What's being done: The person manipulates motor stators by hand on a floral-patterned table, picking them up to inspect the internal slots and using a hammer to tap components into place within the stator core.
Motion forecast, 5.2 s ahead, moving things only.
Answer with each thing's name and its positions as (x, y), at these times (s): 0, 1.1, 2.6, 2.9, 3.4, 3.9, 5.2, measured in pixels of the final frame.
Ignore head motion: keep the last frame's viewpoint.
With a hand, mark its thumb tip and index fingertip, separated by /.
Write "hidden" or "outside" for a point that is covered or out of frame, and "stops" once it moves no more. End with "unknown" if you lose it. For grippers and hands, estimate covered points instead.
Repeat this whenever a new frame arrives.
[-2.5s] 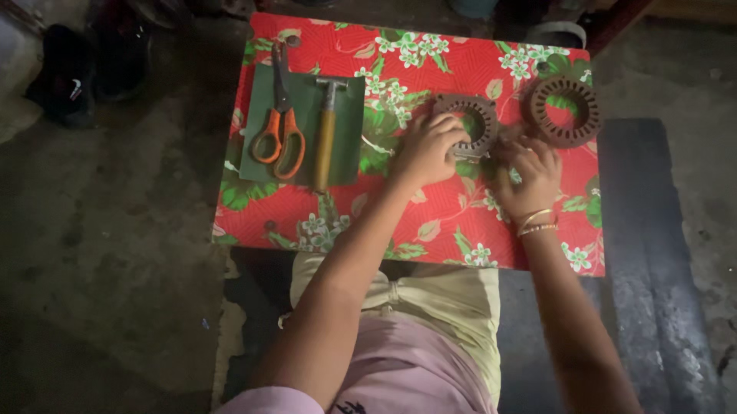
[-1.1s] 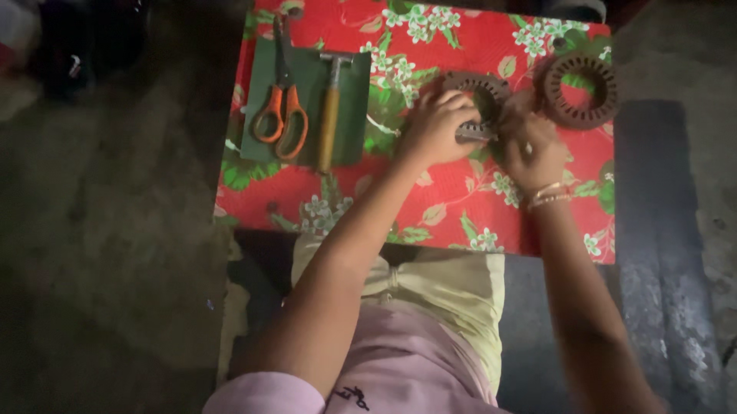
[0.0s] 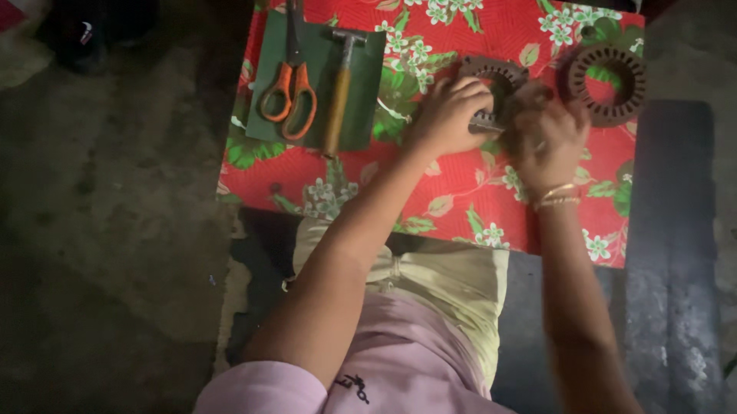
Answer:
small piece of brown sandpaper: (530, 98) (523, 101) (527, 110) (525, 115) (520, 116) (527, 117) (539, 113)
left hand: (493, 138)/(485, 110) (489, 135)/(492, 104) (491, 126)/(487, 118) (492, 137)/(501, 114) (487, 130)/(500, 108) (481, 125)/(492, 112) (490, 128)/(497, 113)
right hand: (521, 128)/(519, 123) (504, 132)/(504, 120) (511, 135)/(504, 124) (521, 134)/(510, 127) (510, 139)/(508, 123) (512, 129)/(516, 118) (526, 121)/(536, 115)

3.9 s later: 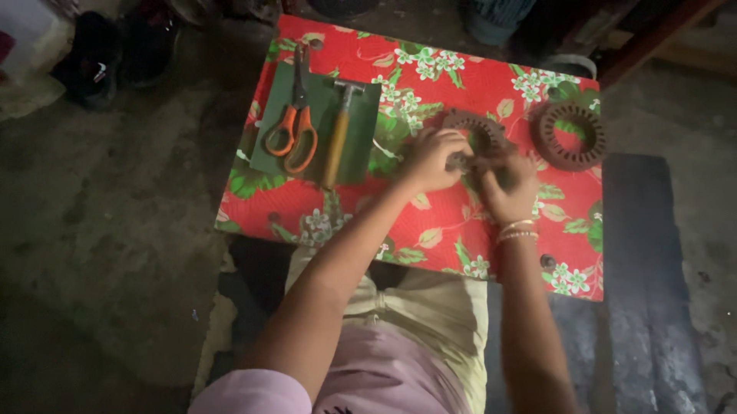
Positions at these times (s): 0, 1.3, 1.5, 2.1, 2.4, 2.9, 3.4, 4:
small piece of brown sandpaper: (495, 160) (505, 157) (508, 156) (496, 162) (510, 155) (518, 159) (510, 151) (503, 152)
left hand: (458, 168)/(466, 157) (465, 170)/(470, 156) (465, 170)/(470, 157) (465, 166)/(470, 152) (464, 168)/(471, 156) (466, 166)/(471, 155) (473, 172)/(468, 157) (471, 172)/(469, 153)
right hand: (484, 170)/(487, 161) (495, 164)/(503, 159) (498, 165)/(501, 157) (488, 168)/(490, 162) (501, 163)/(506, 158) (501, 161)/(508, 158) (498, 152)/(502, 150) (494, 150)/(499, 145)

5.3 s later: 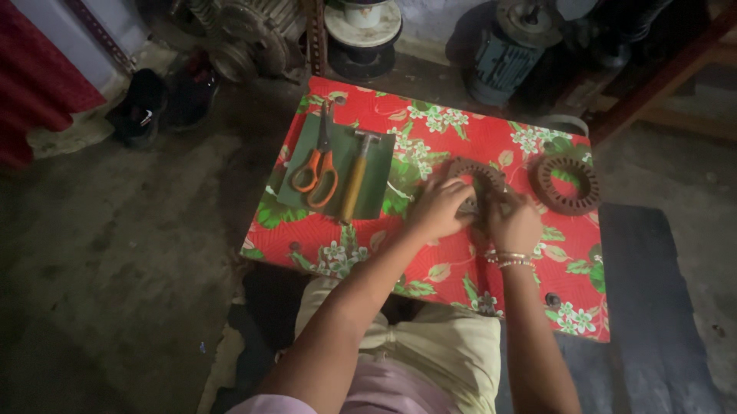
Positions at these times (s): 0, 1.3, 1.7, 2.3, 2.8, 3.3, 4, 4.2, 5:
small piece of brown sandpaper: (499, 200) (496, 199) (513, 194) (508, 184) (504, 187) (505, 167) (510, 180) (507, 199) hidden
left hand: (472, 219)/(469, 199) (472, 221)/(471, 200) (475, 220)/(470, 198) (474, 224)/(469, 204) (471, 222)/(469, 200) (477, 226)/(470, 209) (476, 234)/(469, 209) (477, 234)/(473, 204) (485, 234)/(473, 214)
right hand: (492, 198)/(497, 193) (487, 191)/(494, 184) (502, 182)/(512, 186) (500, 178)/(508, 178) (498, 185)/(504, 190) (500, 164)/(506, 167) (506, 177)/(513, 179) (502, 199)/(509, 198) (508, 170)/(515, 174)

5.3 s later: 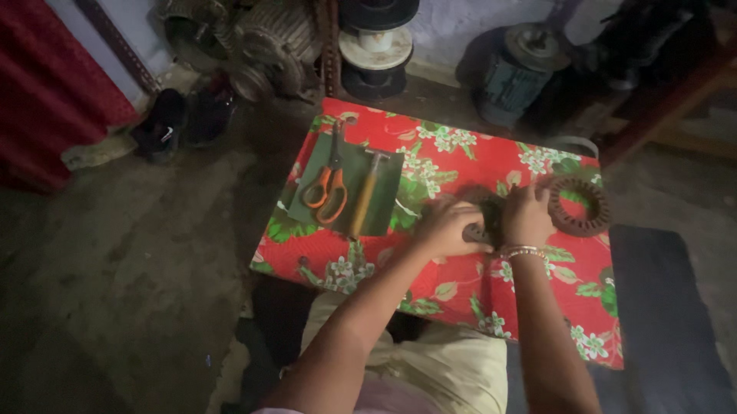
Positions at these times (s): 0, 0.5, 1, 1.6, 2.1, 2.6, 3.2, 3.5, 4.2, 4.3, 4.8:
square metal stator with corner lugs: (480, 215) (484, 214) (479, 219) (478, 218) (483, 218) (481, 219) (482, 223) (478, 222) (474, 225) (472, 225) (479, 232)
small piece of brown sandpaper: hidden (512, 203) (510, 191) (513, 201) (516, 206) (518, 198) (539, 196) (502, 191) (488, 188) (479, 195) (534, 198)
left hand: (489, 252)/(475, 229) (490, 249)/(479, 222) (491, 257)/(472, 235) (491, 250)/(482, 223) (495, 252)/(482, 224) (493, 253)/(480, 223) (491, 258)/(478, 227) (493, 257)/(478, 231) (491, 261)/(478, 235) (487, 263)/(477, 240) (492, 266)/(481, 246)
right hand: (513, 191)/(521, 191) (512, 203)/(518, 207) (512, 184)/(516, 193) (507, 198)/(511, 199) (511, 204)/(515, 201) (515, 204)/(522, 196) (532, 200)/(535, 197) (497, 188)/(506, 190) (483, 189)/(484, 188) (475, 194)/(473, 189) (532, 194)/(529, 194)

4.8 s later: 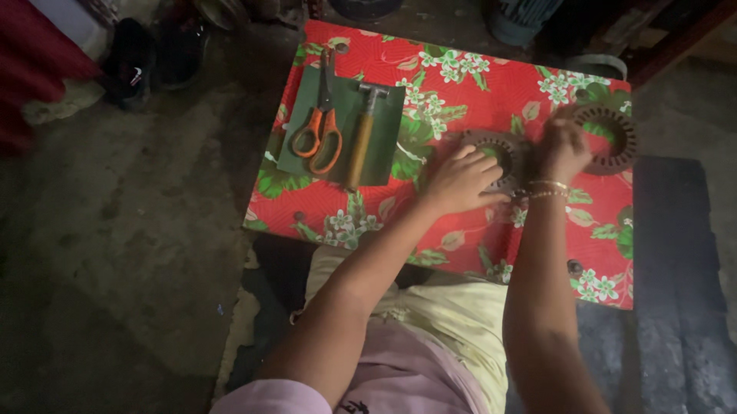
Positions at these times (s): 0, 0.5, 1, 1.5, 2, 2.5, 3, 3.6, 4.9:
square metal stator with corner lugs: (493, 162) (491, 170) (493, 156) (507, 132) (502, 130) (488, 132) (482, 138) (472, 143) (478, 138)
small piece of brown sandpaper: (557, 120) (556, 125) (546, 132) (548, 131) (547, 136) (541, 140) (539, 141) (512, 154) (496, 162)
left hand: (505, 199)/(494, 177) (503, 203)/(486, 185) (521, 148)/(480, 160) (540, 97)/(503, 121) (528, 91)/(519, 90) (491, 85)/(491, 113) (492, 105)/(468, 122) (479, 165)/(487, 101) (475, 173)/(449, 118)
right hand: (556, 115)/(552, 115) (551, 135)/(553, 134) (545, 142)/(547, 140) (546, 143)/(545, 139) (542, 144)/(544, 142) (539, 147)/(542, 146) (538, 148)/(539, 147) (503, 162)/(504, 155) (506, 170)/(505, 164)

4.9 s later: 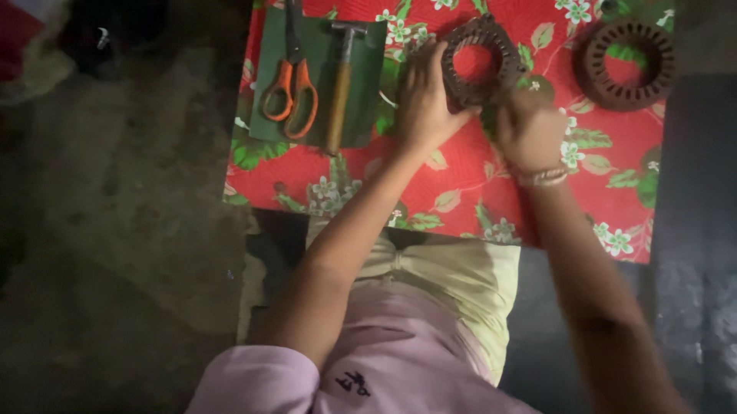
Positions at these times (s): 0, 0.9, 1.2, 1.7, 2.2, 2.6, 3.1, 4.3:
small piece of brown sandpaper: (501, 92) (490, 97) (502, 78) (488, 95) (489, 93) (564, 77) (587, 90) (583, 87)
left hand: (476, 108)/(440, 41) (471, 108)/(434, 37) (469, 110)/(432, 33) (472, 110)/(424, 32) (471, 110)/(436, 50) (474, 111)/(451, 45) (494, 131)/(498, 84) (492, 95)/(492, 78)
right hand: (512, 101)/(512, 93) (493, 104)/(494, 98) (506, 101)/(506, 92) (502, 106)/(501, 94) (498, 101)/(501, 94) (569, 89)/(566, 73) (586, 104)/(584, 96) (585, 99)/(585, 94)

